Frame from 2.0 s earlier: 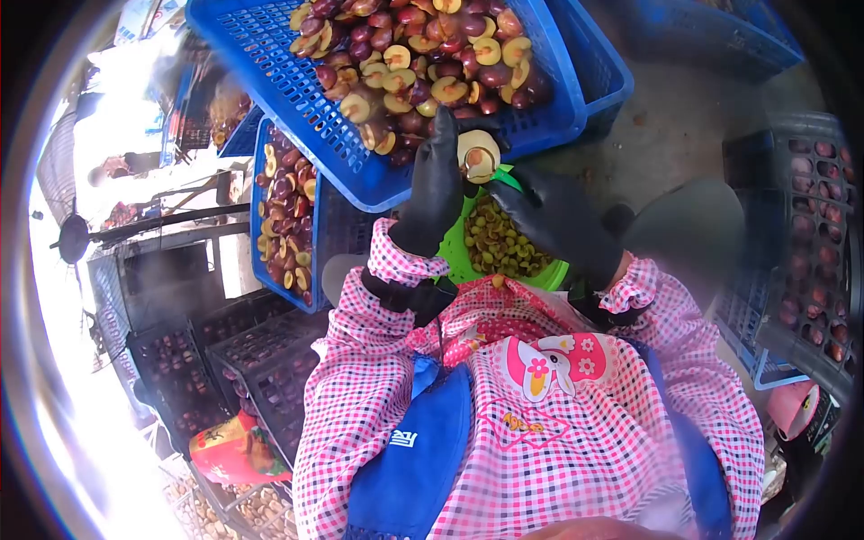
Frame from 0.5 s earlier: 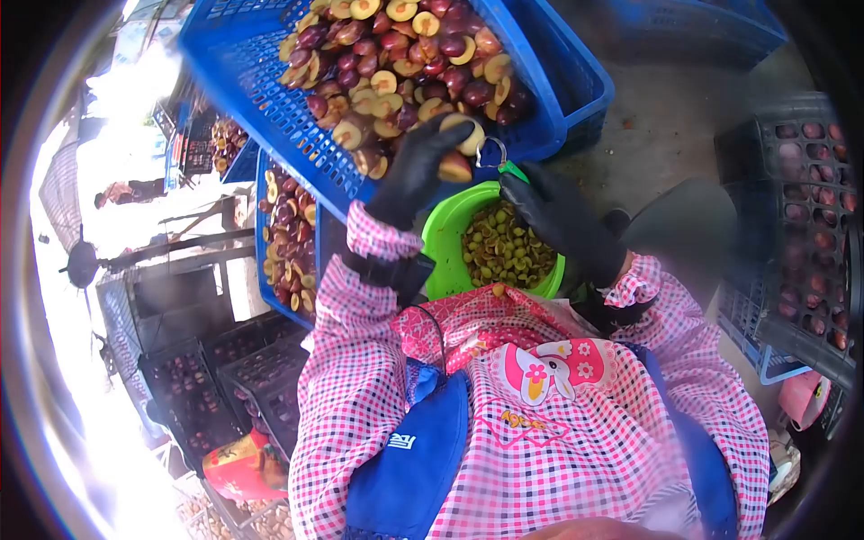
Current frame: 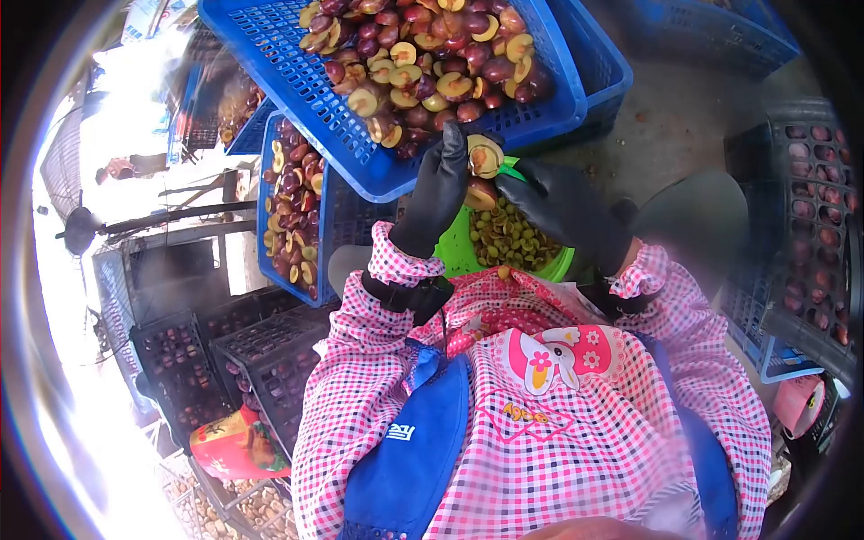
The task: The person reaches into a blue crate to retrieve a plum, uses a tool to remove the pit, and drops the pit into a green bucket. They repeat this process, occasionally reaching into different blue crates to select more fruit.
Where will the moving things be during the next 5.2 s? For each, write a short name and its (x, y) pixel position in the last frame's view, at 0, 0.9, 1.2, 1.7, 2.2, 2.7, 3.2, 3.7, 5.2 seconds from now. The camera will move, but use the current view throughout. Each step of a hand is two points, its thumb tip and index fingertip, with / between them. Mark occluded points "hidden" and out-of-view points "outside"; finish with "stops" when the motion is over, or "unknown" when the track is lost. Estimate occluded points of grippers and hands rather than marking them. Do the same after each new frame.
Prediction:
green-handled pitting tool: (502, 167) (486, 211) (494, 188) (499, 157) (492, 177) (482, 210) (473, 220) (500, 150) (466, 247)
plum half: hidden hidden hidden (459, 126) (477, 162) (481, 161) hidden hidden hidden
left hand: (448, 125)/(491, 143) (324, 119)/(305, 104) (461, 84)/(465, 65) (449, 108)/(459, 100) (444, 138)/(476, 140) (425, 157)/(472, 142) (407, 106)/(395, 108) (435, 120)/(449, 113) (279, 125)/(279, 126)
right hand: (505, 185)/(506, 174) (495, 213)/(504, 251) (506, 193)/(504, 231) (499, 175)/(505, 180) (489, 192)/(498, 192) (494, 202)/(508, 252) (479, 236)/(482, 245) (500, 169)/(499, 177) (470, 260)/(483, 274)

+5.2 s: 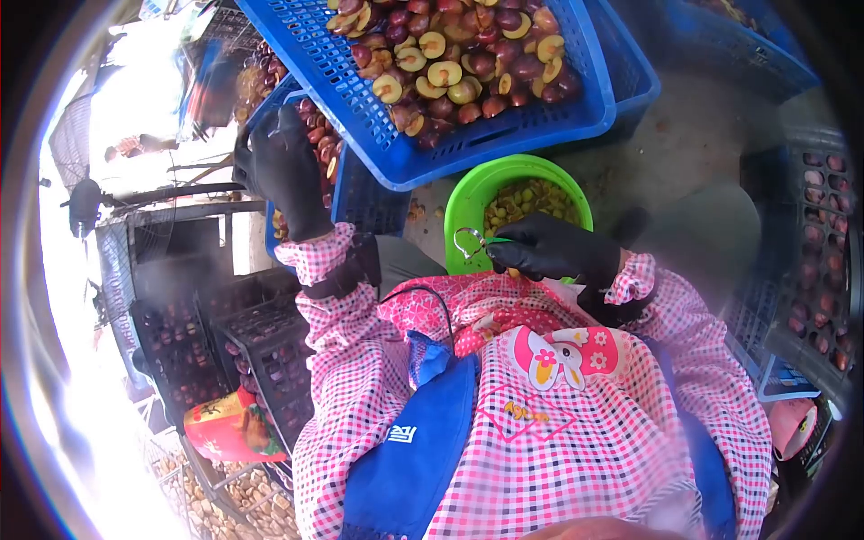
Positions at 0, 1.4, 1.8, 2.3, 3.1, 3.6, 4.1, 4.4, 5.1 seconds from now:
green-handled pitting tool: (486, 242) (510, 183) (516, 221) (499, 213) (520, 163) (521, 182) (492, 231) (501, 211) (537, 150)
plum half: hidden (505, 158) (374, 138) hidden hidden hidden hidden hidden hidden
plum half: hidden hidden hidden hidden (501, 145) (516, 151) (291, 137) hidden hidden
left hand: (305, 104)/(304, 105) (466, 114)/(520, 139) (346, 127)/(361, 121) (463, 97)/(464, 75) (471, 125)/(510, 130) (465, 119)/(528, 138) (312, 106)/(291, 107) (471, 85)/(476, 65) (490, 98)/(520, 114)
right hand: (491, 254)/(501, 270) (516, 189)/(523, 220) (521, 217)/(525, 262) (507, 229)/(504, 243) (522, 181)/(527, 178) (529, 183)/(526, 219) (499, 243)/(504, 254) (507, 231)/(502, 230) (541, 166)/(541, 162)

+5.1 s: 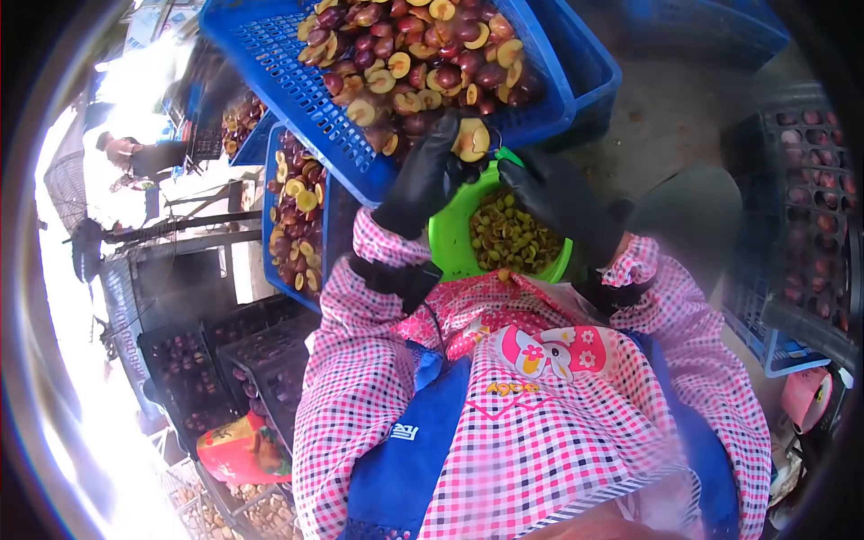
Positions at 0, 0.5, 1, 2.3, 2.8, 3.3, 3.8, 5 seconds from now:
green-handled pitting tool: (501, 154) (490, 168) (492, 193) (494, 168) (496, 191) (472, 231) (481, 205) (497, 169)
plum half: (470, 139) (474, 155) (480, 148) (469, 206) (472, 215) (327, 209) hidden hidden
plum half: hidden hidden hidden (475, 159) (484, 166) (305, 177) hidden hidden
left hand: (449, 111)/(482, 122) (436, 124)/(483, 144) (423, 115)/(489, 126) (447, 139)/(475, 141) (456, 139)/(489, 152) (297, 160)/(312, 164) (443, 130)/(438, 116) (444, 133)/(487, 137)
right hand: (505, 168)/(507, 165) (490, 186)/(496, 187) (510, 204)/(501, 236) (494, 185)/(501, 182) (497, 180)/(508, 221) (484, 245)/(493, 262) (488, 222)/(478, 222) (494, 179)/(502, 194)

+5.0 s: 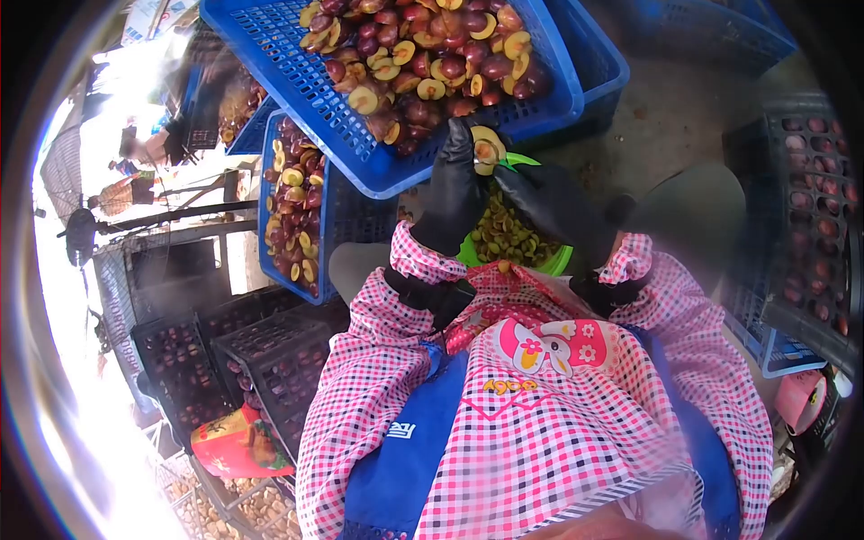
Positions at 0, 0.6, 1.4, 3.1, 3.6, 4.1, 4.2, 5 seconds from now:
green-handled pitting tool: (502, 162) (478, 224) (502, 152) (488, 196) (506, 148) (516, 145) (519, 142) (503, 170)
plum half: (486, 148) (414, 111) (462, 182) hidden hidden hidden hidden hidden
plum half: hidden hidden (480, 134) (273, 152) hidden hidden hidden hidden
plum half: hidden hidden hidden hidden hidden (504, 134) (502, 142) (483, 160)
left hand: (448, 123)/(492, 129) (400, 86)/(420, 84) (468, 149)/(486, 128) (297, 155)/(284, 145) (475, 100)/(492, 88) (465, 118)/(509, 132) (474, 124)/(509, 131) (445, 129)/(497, 143)
right hand: (499, 172)/(506, 188) (489, 230)/(502, 256) (509, 164)/(508, 173) (495, 195)/(500, 232) (518, 165)/(512, 202) (519, 153)/(519, 160) (532, 148)/(513, 181) (498, 186)/(508, 183)

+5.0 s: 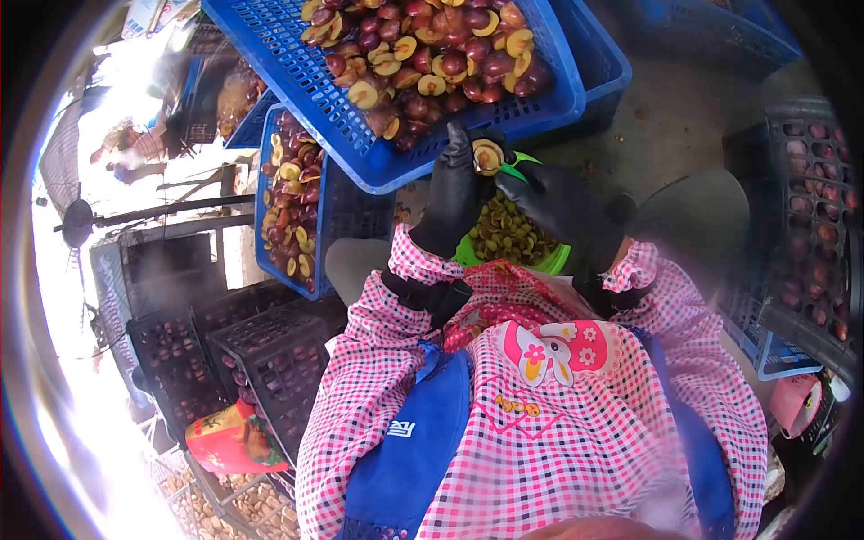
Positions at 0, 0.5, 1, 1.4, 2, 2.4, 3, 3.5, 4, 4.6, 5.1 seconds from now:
green-handled pitting tool: (505, 167) (508, 171) (500, 206) (519, 155) (546, 117) (518, 158) (511, 171) (487, 192) (487, 216) (539, 132) (515, 148)
plum half: (486, 157) (492, 157) (487, 158) (483, 159) (478, 161) (489, 188) (489, 196) (479, 206) hidden hidden hidden
plum half: hidden hidden hidden hidden (511, 119) (500, 150) (503, 155) (483, 155) hidden hidden hidden
left hand: (448, 125)/(499, 140) (445, 119)/(512, 142) (517, 84)/(515, 73) (537, 91)/(537, 74) (495, 116)/(507, 90) (467, 122)/(506, 138) (468, 120)/(511, 146) (439, 129)/(493, 146) (281, 147)/(261, 142) (529, 70)/(535, 67) (460, 101)/(507, 123)
right hand: (501, 183)/(510, 180) (502, 186)/(513, 185) (529, 200)/(520, 236) (530, 168)/(525, 207) (551, 130)/(542, 128) (519, 175)/(524, 164) (517, 174)/(523, 202) (494, 199)/(488, 223) (498, 234)/(498, 219) (526, 162)/(521, 155) (517, 164)/(519, 153)

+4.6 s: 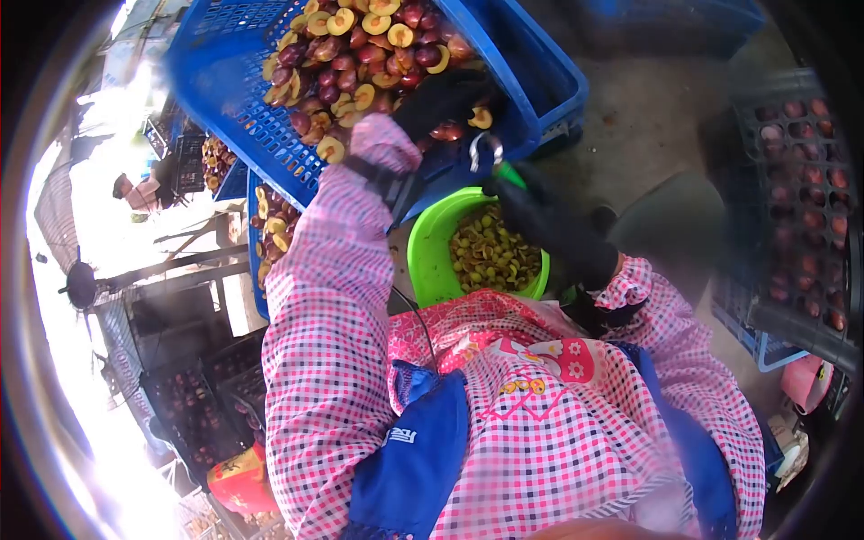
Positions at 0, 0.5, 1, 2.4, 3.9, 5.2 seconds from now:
green-handled pitting tool: (499, 165) (479, 183) (480, 200) (483, 189) (467, 246) (488, 175)
plum half: hidden (456, 176) (469, 181) (450, 213) (326, 226) hidden
plum half: hidden hidden hidden (459, 177) (307, 204) hidden
left hand: (488, 97)/(494, 92) (417, 148)/(467, 161) (423, 151)/(480, 165) (442, 177)/(464, 163) (270, 202)/(311, 198) (421, 117)/(413, 85)
right hand: (489, 198)/(486, 190) (481, 200)/(484, 187) (484, 203)/(495, 236) (485, 205)/(487, 194) (475, 254)/(488, 283) (490, 200)/(480, 222)

